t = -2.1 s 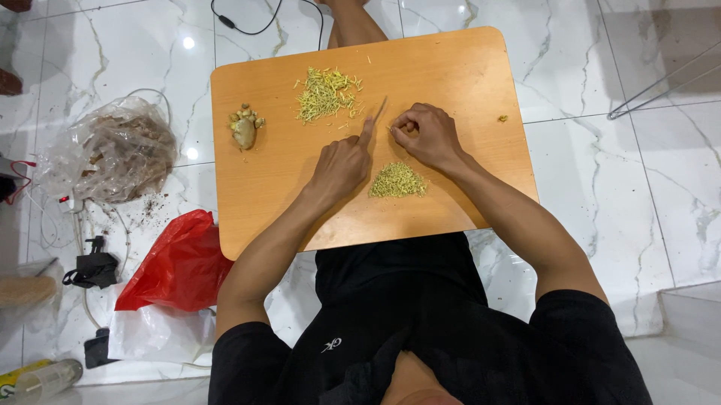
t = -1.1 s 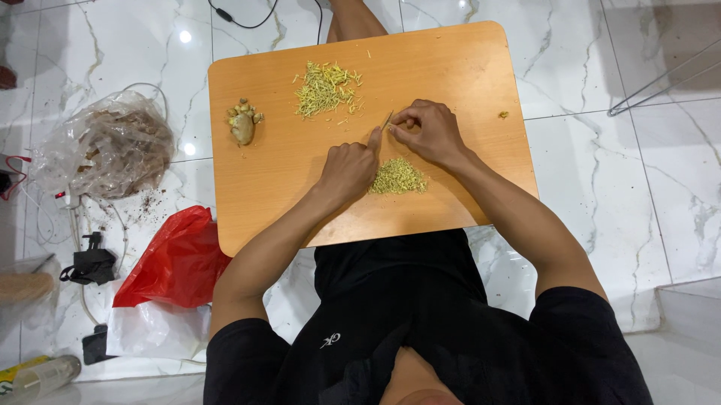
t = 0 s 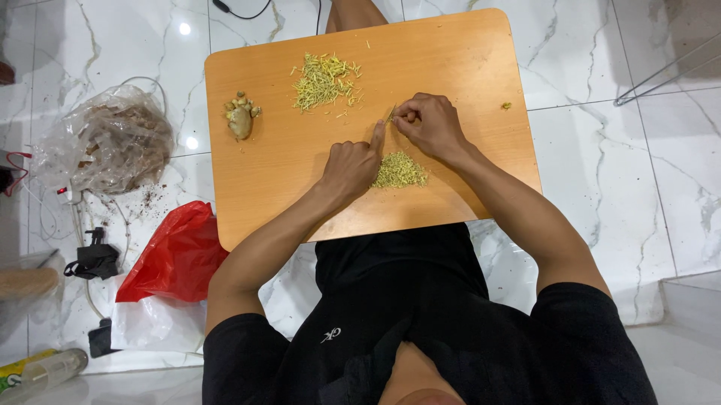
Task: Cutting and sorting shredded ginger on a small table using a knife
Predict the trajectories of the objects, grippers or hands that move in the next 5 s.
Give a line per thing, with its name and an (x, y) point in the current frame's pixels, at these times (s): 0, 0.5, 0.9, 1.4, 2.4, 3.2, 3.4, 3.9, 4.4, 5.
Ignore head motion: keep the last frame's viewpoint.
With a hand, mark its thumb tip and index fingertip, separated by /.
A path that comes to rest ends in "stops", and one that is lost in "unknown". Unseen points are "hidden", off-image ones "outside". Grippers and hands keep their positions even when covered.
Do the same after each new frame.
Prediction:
yellow-handled knife: (375, 134) (376, 134) (378, 133) (377, 135) (379, 137) (357, 146) (357, 139) (298, 89) (312, 93) (302, 82)
small bunch of ginger strips: (393, 119) (395, 119) (395, 118) (395, 119) (396, 120) (398, 155) hidden hidden hidden hidden
left hand: (372, 155)/(378, 122) (374, 155)/(379, 121) (373, 157)/(380, 122) (373, 154)/(380, 124) (375, 154)/(385, 126) (360, 153)/(381, 149) (365, 145)/(381, 137) (314, 91)/(309, 92) (319, 97)/(323, 87) (310, 82)/(313, 76)
right hand: (400, 123)/(397, 117) (399, 124)/(399, 119) (401, 124)/(400, 119) (401, 123)/(398, 118) (404, 126)/(402, 123) (419, 101)/(411, 98) (420, 110)/(413, 125) (393, 142)/(395, 140) (398, 136)/(391, 132) (395, 124)/(394, 121)

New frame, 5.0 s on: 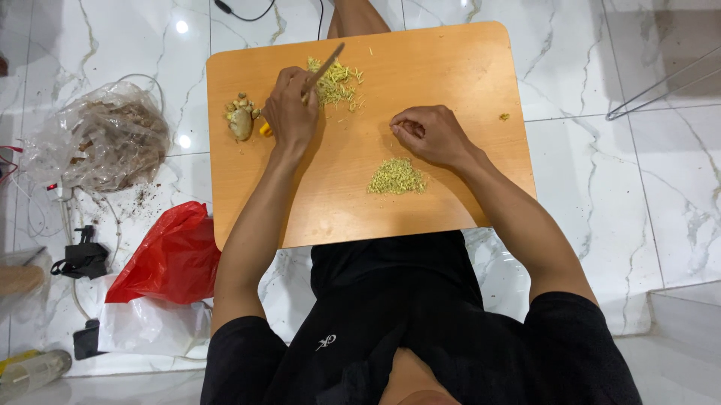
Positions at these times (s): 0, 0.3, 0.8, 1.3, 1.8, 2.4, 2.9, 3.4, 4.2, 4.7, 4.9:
yellow-handled knife: (305, 87) (321, 95) (331, 63) (330, 65) (370, 135) (369, 148) (371, 151) (372, 157) (356, 138) stops
small bunch of ginger strips: hidden hidden hidden (336, 67) (389, 115) (392, 123) (392, 127) (396, 133) (389, 126) stops
left hand: (313, 87)/(316, 81) (322, 95)/(329, 80) (333, 63)/(337, 54) (330, 62)/(339, 53) (378, 123)/(391, 114) (380, 131)/(393, 125) (384, 139)/(392, 129) (387, 138)/(388, 136) (369, 125)/(364, 125) (371, 129)/(374, 130) (363, 120)/(366, 115)
right hand: (396, 131)/(395, 128) (395, 130)/(393, 127) (398, 130)/(393, 126) (396, 129)/(392, 126) (397, 119)/(385, 112) (396, 128)/(391, 124) (396, 132)/(390, 126) (398, 139)/(393, 137) (397, 131)/(396, 128) stops

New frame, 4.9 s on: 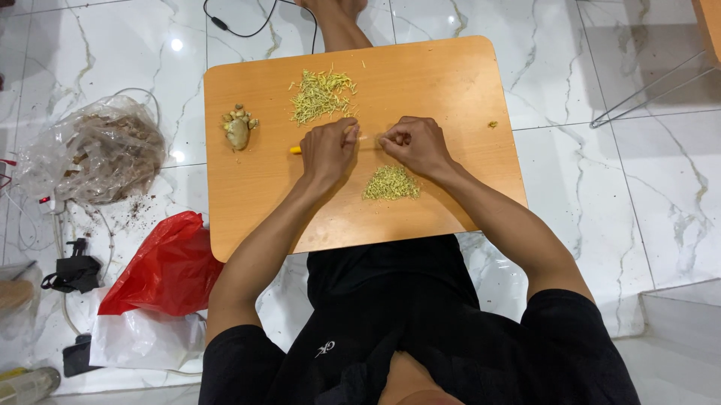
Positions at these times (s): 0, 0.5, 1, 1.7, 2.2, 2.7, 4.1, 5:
yellow-handled knife: (346, 150) (349, 135) (362, 145) (365, 152) (366, 151) (366, 148) (366, 154) (346, 162)
small bunch of ginger strips: (375, 137) (379, 140) (383, 134) (385, 132) (385, 132) (385, 130) (386, 135) (387, 171)
left hand: (355, 132)/(358, 127) (359, 140)/(355, 122) (360, 156)/(366, 126) (365, 164)/(371, 140) (367, 161)/(372, 138) (367, 160)/(372, 139) (369, 163)/(374, 145) (353, 167)/(373, 167)
right hand: (387, 144)/(385, 139) (388, 147)/(384, 141) (388, 138)/(387, 136) (391, 138)/(390, 135) (393, 137)/(390, 133) (392, 136)/(390, 132) (394, 140)/(391, 135) (400, 124)/(397, 124)

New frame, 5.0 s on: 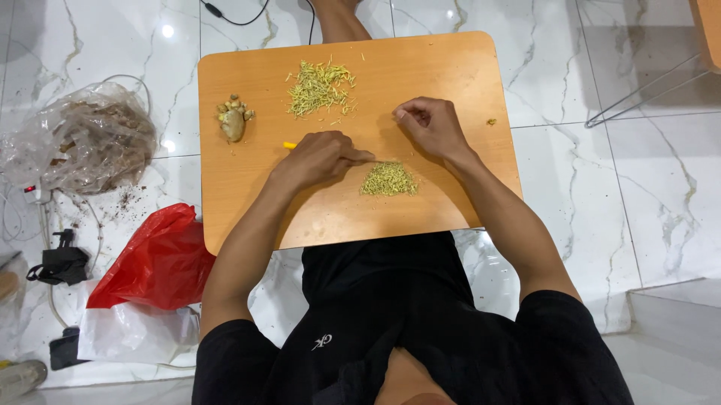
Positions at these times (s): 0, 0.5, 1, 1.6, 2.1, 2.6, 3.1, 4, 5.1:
yellow-handled knife: (342, 154) (345, 140) (296, 100) (320, 77) (315, 71) (316, 71) (317, 74) (317, 76) (370, 154)
small bunch of ginger strips: hidden hidden hidden hidden hidden hidden hidden (314, 74) (383, 138)
left hand: (349, 159)/(370, 160) (355, 144)/(368, 144) (299, 98)/(304, 86) (315, 72)/(316, 76) (315, 61)/(310, 29) (312, 71)/(321, 47) (311, 70)/(314, 62) (318, 60)/(316, 65) (373, 141)/(382, 143)
right hand: (399, 116)/(395, 116) (392, 155)/(389, 149) (387, 167)/(381, 162) (377, 146)/(372, 144) (371, 153)/(371, 139) (381, 142)/(385, 146) (386, 136)/(386, 135) (391, 126)/(389, 132) (387, 141)/(385, 137)

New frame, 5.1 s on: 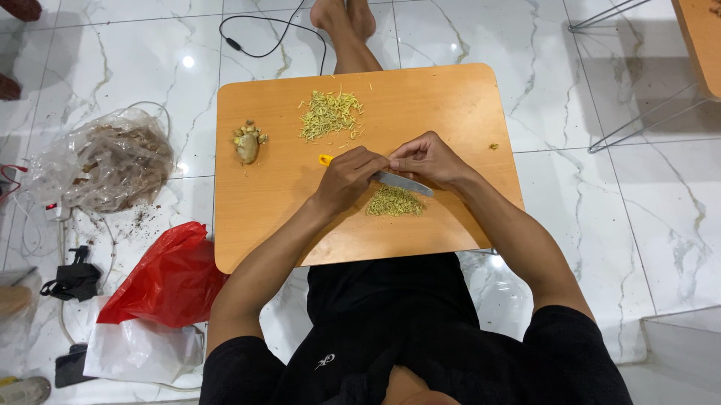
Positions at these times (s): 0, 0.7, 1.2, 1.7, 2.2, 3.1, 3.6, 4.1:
yellow-handled knife: (376, 177) (359, 145) (369, 166) stops
small bunch of ginger strips: (389, 162) (391, 152) stops
left hand: (379, 165)/(387, 166) (367, 165)/(366, 126) (368, 178)/(378, 153) (374, 178)/(378, 156) stops

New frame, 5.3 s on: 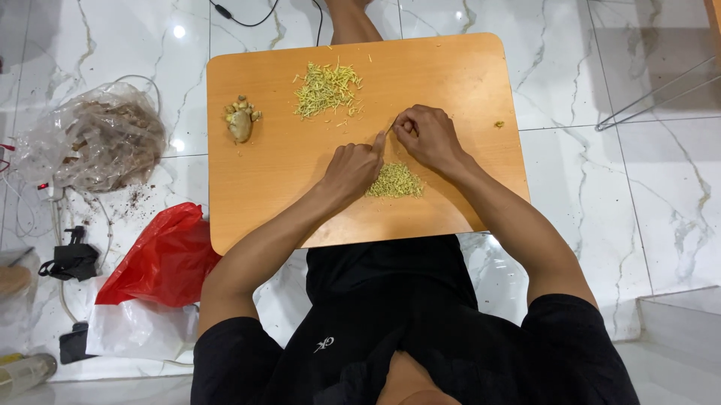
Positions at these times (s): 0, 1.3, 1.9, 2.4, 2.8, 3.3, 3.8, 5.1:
yellow-handled knife: (374, 146) (375, 145) (375, 145) (357, 137) (347, 127) (348, 126) (346, 124) (312, 96)
small bunch of ginger strips: (392, 128) (395, 127) (396, 126) (394, 126) (394, 126) (393, 127) (399, 149) hidden
left hand: (375, 158)/(380, 133) (376, 158)/(380, 136) (377, 157)/(381, 136) (365, 134)/(374, 120) (352, 130)/(364, 118) (354, 131)/(361, 117) (348, 125)/(356, 114) (322, 94)/(318, 82)
right hand: (401, 132)/(398, 129) (400, 135)/(401, 135) (402, 134)/(401, 134) (423, 110)/(415, 107) (412, 125)/(408, 117) (392, 125)/(395, 124) (402, 149)/(397, 148) (392, 161)/(392, 156)

